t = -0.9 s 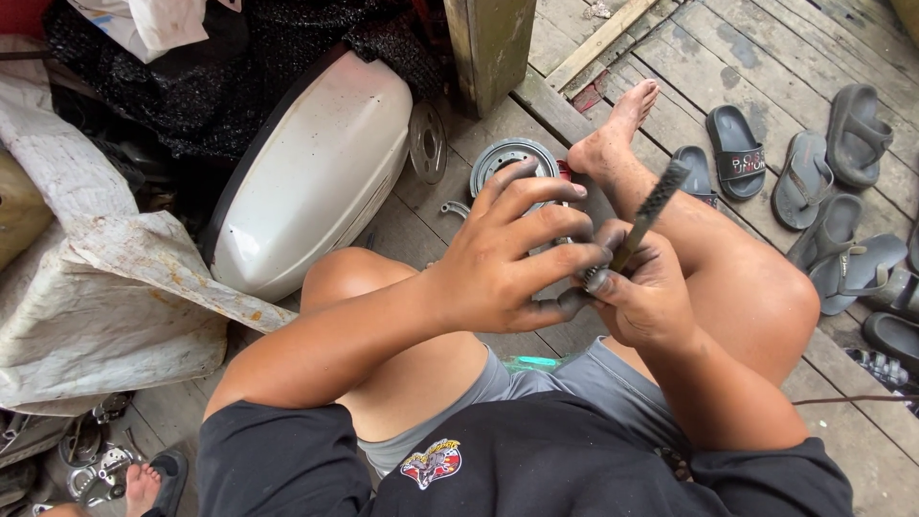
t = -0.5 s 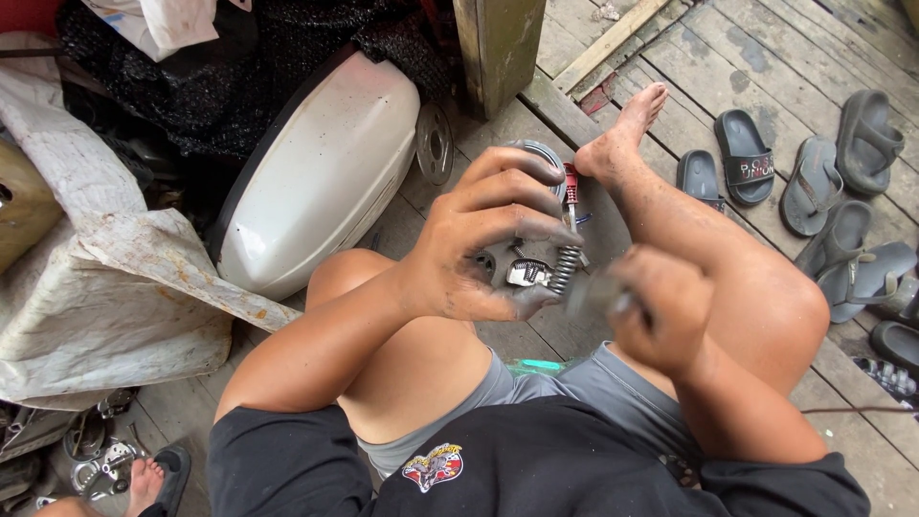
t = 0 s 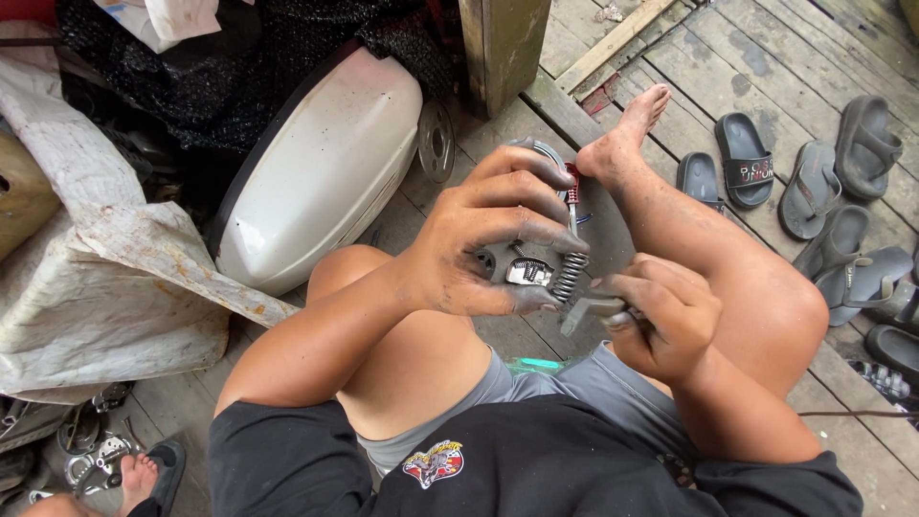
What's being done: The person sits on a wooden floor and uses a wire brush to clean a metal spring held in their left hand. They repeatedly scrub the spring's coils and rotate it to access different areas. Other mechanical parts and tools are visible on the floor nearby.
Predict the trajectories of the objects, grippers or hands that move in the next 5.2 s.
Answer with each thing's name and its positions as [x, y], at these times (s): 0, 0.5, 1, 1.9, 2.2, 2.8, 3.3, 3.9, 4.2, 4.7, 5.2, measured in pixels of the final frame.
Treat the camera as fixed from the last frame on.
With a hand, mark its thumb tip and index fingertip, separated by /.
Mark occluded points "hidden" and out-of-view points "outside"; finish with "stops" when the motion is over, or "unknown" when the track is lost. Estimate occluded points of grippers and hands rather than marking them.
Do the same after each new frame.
metal coil spring: [569, 276] [566, 277] [572, 281] [575, 270] [574, 271] [573, 272] [573, 268] [570, 268] [565, 254] stops
wire brush: [603, 307] [614, 278] [627, 259] [623, 266] [626, 266] [632, 249] [627, 261] [624, 272] [621, 258] [615, 278] [604, 289]
left hand: [557, 300]/[578, 248] [559, 304]/[578, 250] [557, 308]/[585, 256] [562, 297]/[585, 247] [556, 301]/[581, 250] [565, 302]/[579, 249] [568, 298]/[580, 248] [569, 293]/[579, 244] [560, 292]/[570, 229] stops
right hand: [612, 309]/[602, 285] [635, 275]/[614, 258] [652, 262]/[625, 257] [641, 284]/[633, 267] [631, 284]/[603, 235] [644, 249]/[624, 240] [642, 272]/[629, 278] [627, 257]/[620, 272] [615, 310]/[604, 287] [622, 265]/[610, 275] [619, 297]/[605, 265]

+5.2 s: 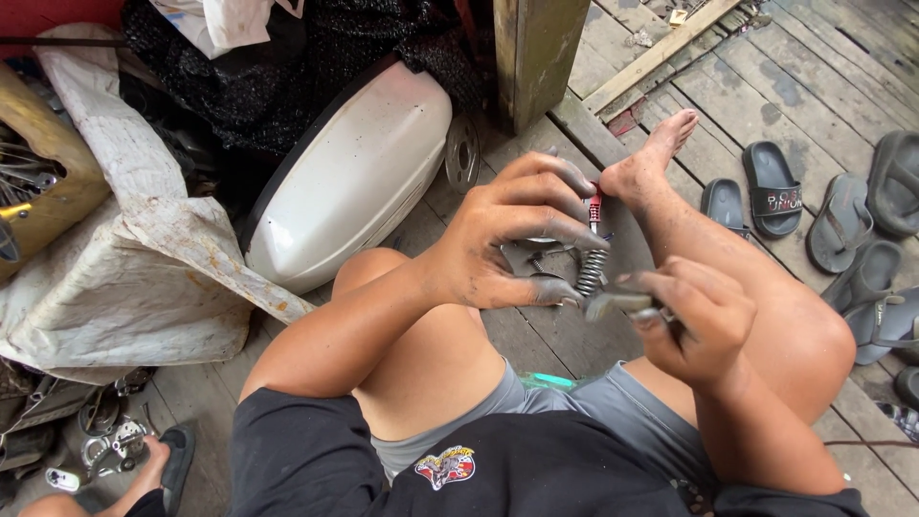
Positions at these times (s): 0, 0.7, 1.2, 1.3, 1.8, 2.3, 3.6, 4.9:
metal coil spring: [592, 271] [591, 273] [597, 263] [593, 259] [595, 264] [593, 257] [616, 271] [601, 278]
wire brush: [626, 303] [624, 303] [637, 284] [650, 264] [624, 298] [617, 305] [671, 244] [641, 265]
left hand: [577, 299]/[600, 245] [577, 301]/[599, 247] [587, 293]/[608, 239] [594, 284]/[604, 237] [582, 288]/[603, 242] [577, 283]/[604, 233] [609, 280]/[637, 247] [601, 295]/[615, 250]
right hand: [642, 311]/[628, 280] [635, 312]/[623, 279] [646, 263]/[607, 210] [662, 254]/[654, 281] [645, 299]/[626, 275] [634, 309]/[621, 279] [648, 285]/[601, 259] [649, 257]/[634, 254]

